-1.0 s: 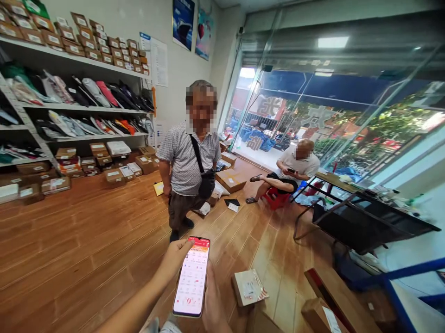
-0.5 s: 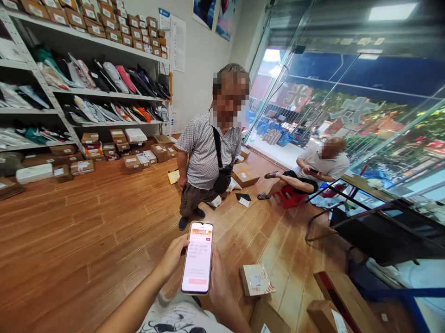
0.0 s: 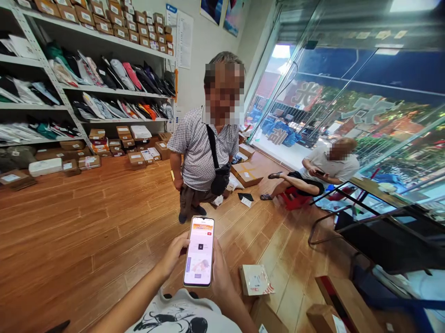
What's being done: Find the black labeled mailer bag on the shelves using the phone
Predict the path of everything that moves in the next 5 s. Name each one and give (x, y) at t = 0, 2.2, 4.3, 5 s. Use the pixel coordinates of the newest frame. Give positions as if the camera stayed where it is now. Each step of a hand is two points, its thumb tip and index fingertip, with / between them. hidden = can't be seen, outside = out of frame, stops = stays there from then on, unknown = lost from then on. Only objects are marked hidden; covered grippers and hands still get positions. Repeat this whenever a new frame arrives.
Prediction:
smartphone with lit screen: (200, 251) hidden (412, 197) (419, 198)

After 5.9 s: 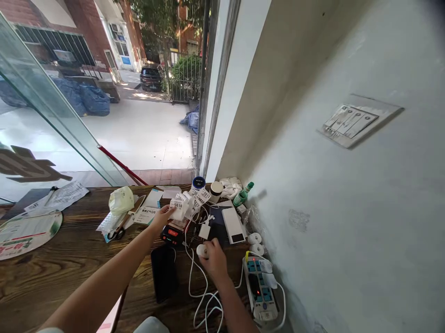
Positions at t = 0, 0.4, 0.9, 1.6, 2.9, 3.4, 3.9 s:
smartphone with lit screen: (111, 316) (111, 316) (111, 316) (111, 316) (111, 316) (111, 316) (103, 304)
white label roll: (202, 251) hidden hidden (190, 258) (190, 258) hidden hidden
long strip of numbered labels: (188, 203) (180, 210) (160, 232) (159, 233) (146, 258) (165, 236) (176, 222)
short curled piece of white label paper: hidden hidden hidden (93, 301) (58, 281) (94, 255) (94, 255)
left hand: (179, 206)/(175, 209) (164, 212)/(162, 211) (124, 248)/(123, 251) (115, 282)/(118, 281) (75, 246)/(72, 260) (143, 262)/(145, 250) (92, 301)/(108, 287)
right hand: (205, 255)/(204, 245) (192, 242)/(193, 229) (189, 208)/(194, 205) (122, 268)/(129, 262) (159, 253)/(163, 264) unknown

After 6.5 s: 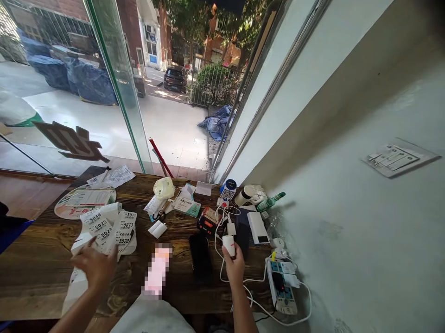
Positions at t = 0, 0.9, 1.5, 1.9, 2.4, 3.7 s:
white label roll: (229, 245) (190, 253) (187, 250) (186, 250) (186, 249) (141, 260)
left hand: (116, 238)/(101, 233) (182, 255)/(187, 253) (180, 250)/(183, 249) (174, 247)/(179, 250) (177, 252)/(182, 243) (138, 248)/(139, 251)
right hand: (224, 245)/(228, 241) (189, 260)/(186, 239) (185, 257)/(182, 236) (192, 261)/(181, 239) (187, 256)/(183, 235) (142, 251)/(143, 249)

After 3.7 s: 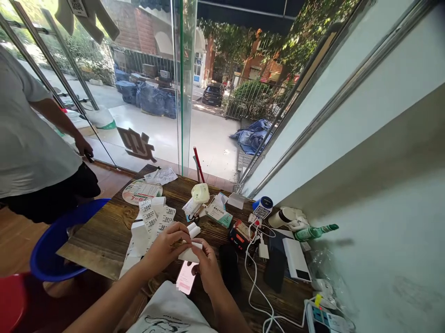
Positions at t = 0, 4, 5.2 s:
white label roll: (191, 252) (241, 254) (256, 245)
left hand: (191, 240)/(190, 244) (230, 244)/(245, 230) (230, 228)/(229, 223)
right hand: (192, 244)/(189, 243) (245, 244)/(247, 244) (253, 238)/(251, 241)

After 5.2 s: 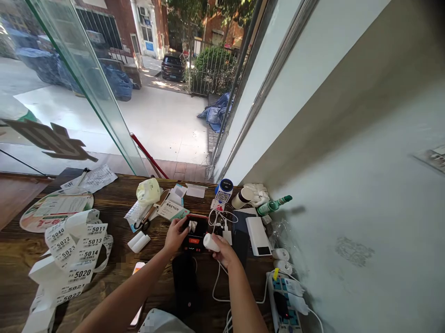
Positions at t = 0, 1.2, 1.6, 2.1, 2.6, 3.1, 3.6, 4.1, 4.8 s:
white label roll: (211, 242) (210, 241) (202, 235) (195, 229) stops
left hand: (187, 227)/(187, 220) (188, 230)/(192, 227) (189, 227)/(192, 225) (186, 228)/(190, 229) (192, 229)/(197, 224) (190, 232)/(196, 227) (186, 231)/(193, 229) (186, 243)/(194, 232) (139, 294)/(153, 281)
right hand: (212, 231)/(211, 234) (204, 242)/(208, 239) (199, 241)/(201, 230) (199, 234)/(194, 224) (201, 234)/(194, 235) (200, 236)/(194, 238) (202, 240)/(200, 230) (203, 242)/(203, 230) (217, 237)/(218, 232)

